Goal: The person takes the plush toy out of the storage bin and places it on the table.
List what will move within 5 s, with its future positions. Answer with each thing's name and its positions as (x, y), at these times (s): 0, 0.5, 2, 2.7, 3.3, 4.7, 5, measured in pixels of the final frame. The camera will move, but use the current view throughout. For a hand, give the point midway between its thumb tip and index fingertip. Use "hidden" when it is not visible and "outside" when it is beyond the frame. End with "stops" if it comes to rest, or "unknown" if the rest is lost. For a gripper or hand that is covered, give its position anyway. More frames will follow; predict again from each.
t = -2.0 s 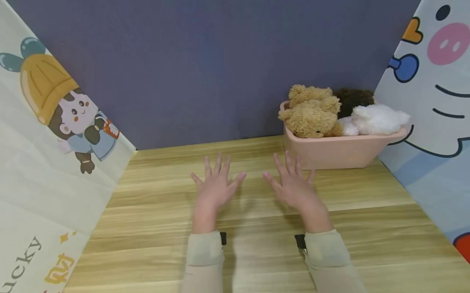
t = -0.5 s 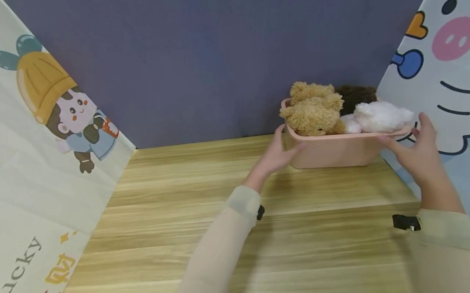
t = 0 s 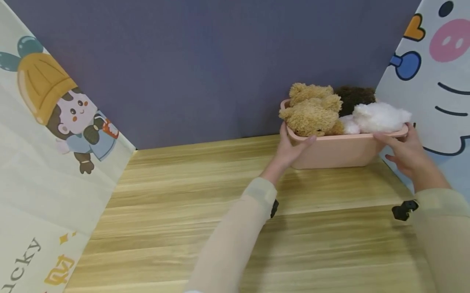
pink plastic storage bin: (341, 147) (341, 148) (322, 165) (332, 166) stops
tan teddy bear: (311, 117) (311, 117) (311, 117) (311, 117) (311, 117) (314, 132) (312, 129)
left hand: (301, 125) (301, 126) (278, 146) (289, 145) (290, 146) (311, 123) (306, 118)
right hand: (394, 123) (393, 125) (373, 142) (381, 139) (379, 140) stops

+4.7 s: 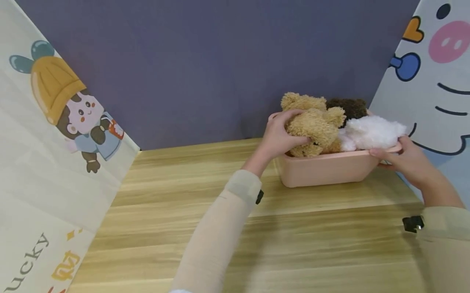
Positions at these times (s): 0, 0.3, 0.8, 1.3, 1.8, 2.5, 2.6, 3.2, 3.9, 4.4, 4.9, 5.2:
tan teddy bear: (314, 132) (313, 128) (311, 126) (297, 108) (262, 92) (211, 104) (205, 108) (173, 136) (170, 144) (170, 147) (167, 144) (167, 143)
left hand: (312, 122) (307, 118) (299, 107) (268, 88) (218, 78) (184, 87) (182, 90) (157, 108) (155, 126) (157, 129) (152, 124) (158, 127)

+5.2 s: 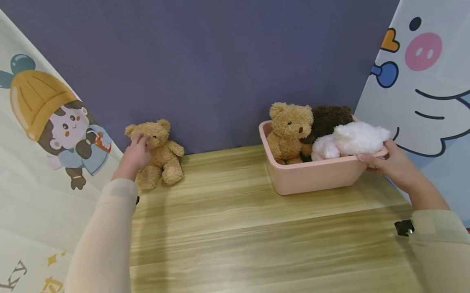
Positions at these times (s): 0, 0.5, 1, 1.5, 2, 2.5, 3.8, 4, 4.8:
pink plastic storage bin: (321, 172) (321, 172) (321, 171) (321, 172) (320, 173) (326, 174) (333, 174) stops
white plush cat: (353, 140) (353, 140) (353, 140) (353, 140) (353, 140) (365, 138) (366, 138) (367, 137) (362, 135)
left hand: (148, 138) (154, 130) (186, 108) (265, 103) (340, 122) (371, 134) (374, 138) (374, 137) (366, 125)

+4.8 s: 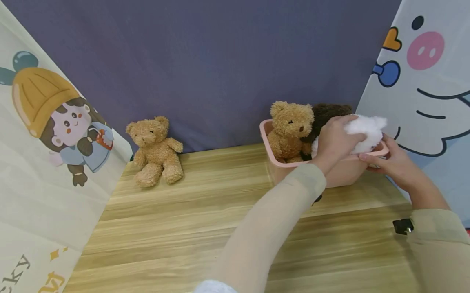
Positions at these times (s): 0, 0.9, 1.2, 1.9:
pink plastic storage bin: (334, 173) (325, 170) stops
white plush cat: (363, 133) (352, 121) (347, 109) (331, 87)
left hand: (369, 124) (356, 98) (346, 80) (304, 58)

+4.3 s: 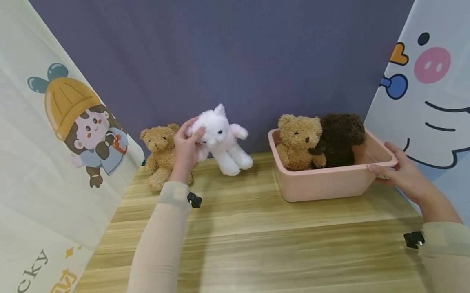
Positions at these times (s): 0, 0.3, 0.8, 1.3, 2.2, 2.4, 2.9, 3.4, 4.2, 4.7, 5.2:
white plush cat: (221, 140) (221, 147) (226, 151) (228, 151) (220, 148) (222, 148) (227, 147) (223, 147) stops
left hand: (203, 120) (210, 128) (221, 139) (228, 145) (210, 139) (214, 133) (223, 131) (217, 128) (243, 112) (289, 115) (310, 124)

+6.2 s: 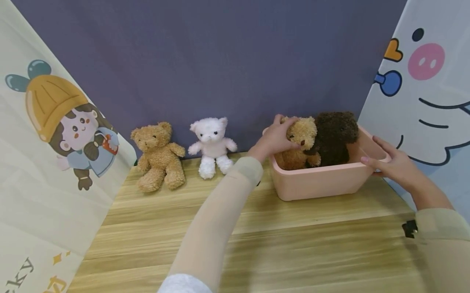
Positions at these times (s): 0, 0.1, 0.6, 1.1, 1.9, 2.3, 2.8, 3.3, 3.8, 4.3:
tan teddy bear: (300, 142) (300, 142) (301, 142) (304, 141) (304, 138) (304, 135) (306, 141) (306, 143) (305, 138) (301, 124)
left hand: (306, 131) (306, 131) (306, 130) (307, 132) (308, 129) (306, 124) (310, 133) (313, 138) (310, 127) (302, 111)

